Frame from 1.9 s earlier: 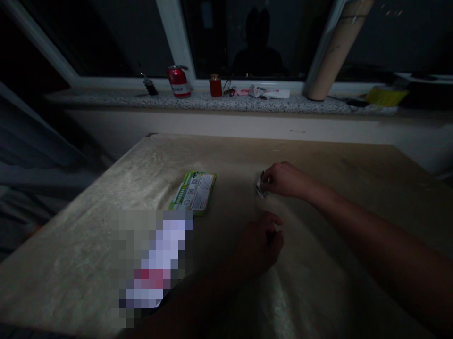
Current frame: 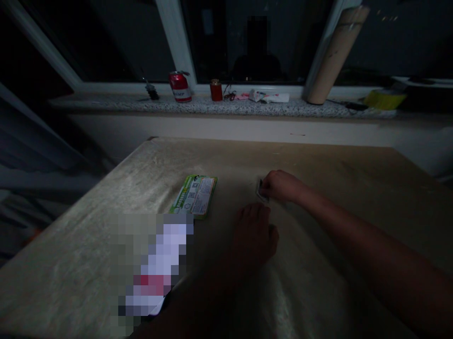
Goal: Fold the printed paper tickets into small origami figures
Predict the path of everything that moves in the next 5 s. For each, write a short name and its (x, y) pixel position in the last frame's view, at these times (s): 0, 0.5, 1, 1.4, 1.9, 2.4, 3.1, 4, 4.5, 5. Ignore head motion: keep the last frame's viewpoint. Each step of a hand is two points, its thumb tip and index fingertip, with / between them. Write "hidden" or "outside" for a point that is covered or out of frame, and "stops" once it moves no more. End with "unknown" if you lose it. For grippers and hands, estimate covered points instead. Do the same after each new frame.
printed paper ticket: (195, 195) (195, 195) (195, 195) (198, 193) (197, 196) (202, 198) (271, 228) (298, 234) (296, 237) (297, 238)
left hand: (273, 228)/(273, 215) (266, 226)/(266, 221) (203, 216)/(201, 198) (200, 215)/(200, 205) (195, 210)/(192, 213) (201, 217)/(194, 224) (305, 261)/(299, 264) (289, 222)/(276, 212) (288, 224)/(286, 225) (290, 225)/(287, 226)
right hand: (263, 191)/(266, 195) (271, 191)/(273, 195) (300, 221)/(296, 227) (301, 223)/(300, 229) (301, 224)/(301, 231) (300, 226)/(302, 232) (304, 226)/(305, 236) (301, 227)/(297, 207) (301, 227)/(299, 226) (303, 225)/(298, 225)

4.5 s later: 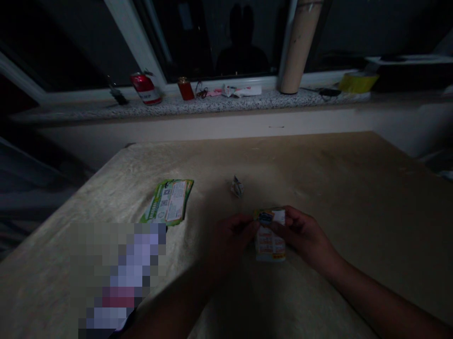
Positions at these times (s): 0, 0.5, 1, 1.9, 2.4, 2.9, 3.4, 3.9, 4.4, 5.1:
right hand: (270, 226)/(271, 224) (272, 223)/(270, 223) (271, 226)/(273, 227) (271, 227)/(272, 227) (271, 227)/(272, 227) (270, 226)/(271, 225) (266, 242)/(270, 202) (265, 247)/(270, 201) stops

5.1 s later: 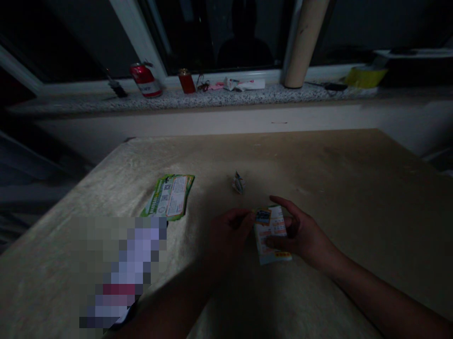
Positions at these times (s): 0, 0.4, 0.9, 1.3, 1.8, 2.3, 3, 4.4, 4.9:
printed paper ticket: (273, 235) (272, 235) (272, 236) (272, 235) (272, 235) (273, 235) (273, 234) (274, 234) (262, 234)
left hand: (254, 214)/(256, 216) (255, 214)/(256, 216) (254, 214)/(256, 217) (255, 214)/(257, 216) (255, 214)/(256, 216) (255, 214)/(257, 216) (255, 215)/(258, 218) (261, 229)/(252, 212) (249, 227)/(243, 209)
right hand: (266, 245)/(270, 200) (266, 244)/(270, 200) (267, 244)/(270, 200) (267, 244)/(270, 200) (266, 243)/(269, 200) (266, 243)/(269, 200) (266, 240)/(268, 200) (268, 237)/(272, 199) (272, 225)/(277, 195)

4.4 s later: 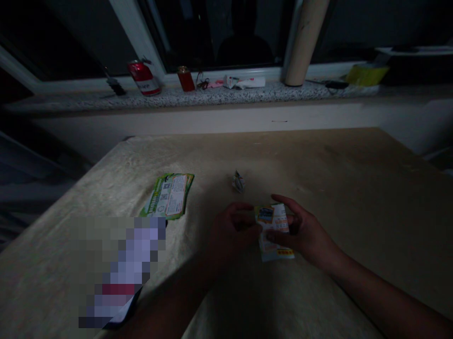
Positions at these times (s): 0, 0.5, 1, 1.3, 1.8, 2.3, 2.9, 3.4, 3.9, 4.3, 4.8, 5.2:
printed paper ticket: (275, 233) (262, 233) (268, 245) (268, 245) (268, 245) (268, 245) (268, 243) (267, 243) (265, 242) (267, 244) stops
left hand: (261, 228)/(252, 211) (249, 226)/(243, 208) (257, 234)/(253, 214) (256, 234)/(254, 215) (256, 234)/(254, 218) (254, 234)/(252, 217) (253, 234)/(251, 219) (251, 236)/(251, 225) (251, 236)/(251, 226) (251, 237)/(253, 231) (255, 236)/(261, 235) (256, 236)/(261, 234)
right hand: (268, 236)/(272, 198) (272, 224)/(278, 194) (263, 231)/(265, 200) (263, 233)/(261, 204) (262, 233)/(261, 205) (268, 235)/(262, 208) (285, 234)/(277, 199) (279, 227)/(272, 204) (279, 226)/(273, 205) (280, 228)/(274, 207) (279, 239)/(281, 236) (280, 245)/(281, 243)

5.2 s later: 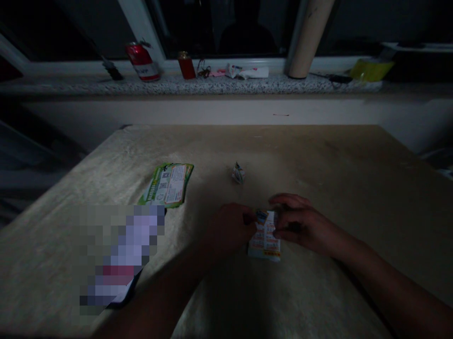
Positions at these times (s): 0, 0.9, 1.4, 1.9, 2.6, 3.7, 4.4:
left hand: (253, 226)/(258, 225) (253, 224)/(258, 222) (252, 224)/(257, 222) (252, 225)/(256, 222) (251, 226)/(255, 222) (266, 240)/(258, 222) (265, 240)/(259, 222)
right hand: (277, 234)/(278, 233) (275, 237)/(273, 226) (275, 237)/(277, 235) (275, 246)/(283, 238) (280, 254)/(283, 233) (278, 228)/(284, 222) (279, 218)/(282, 219)

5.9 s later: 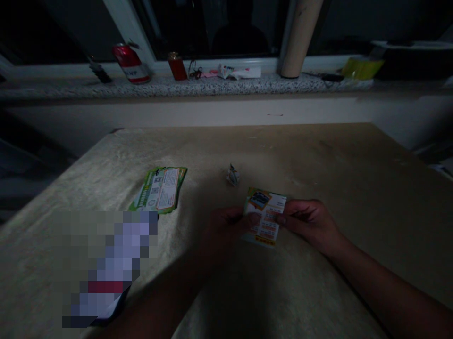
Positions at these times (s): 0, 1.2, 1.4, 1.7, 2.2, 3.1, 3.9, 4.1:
printed paper ticket: (264, 218) (274, 233) (274, 234) (274, 234) (275, 234) (282, 217) stops
left hand: (258, 216)/(261, 217) (267, 231)/(263, 232) (267, 232)/(263, 232) (267, 231)/(265, 233) (267, 230)/(264, 232) (268, 230)/(261, 233) (261, 220)/(255, 236) (261, 220)/(254, 237)
right hand: (276, 220)/(274, 219) (281, 217)/(279, 219) (280, 216)/(279, 220) (279, 216)/(281, 221) (280, 217)/(281, 220) (295, 199)/(295, 202) stops

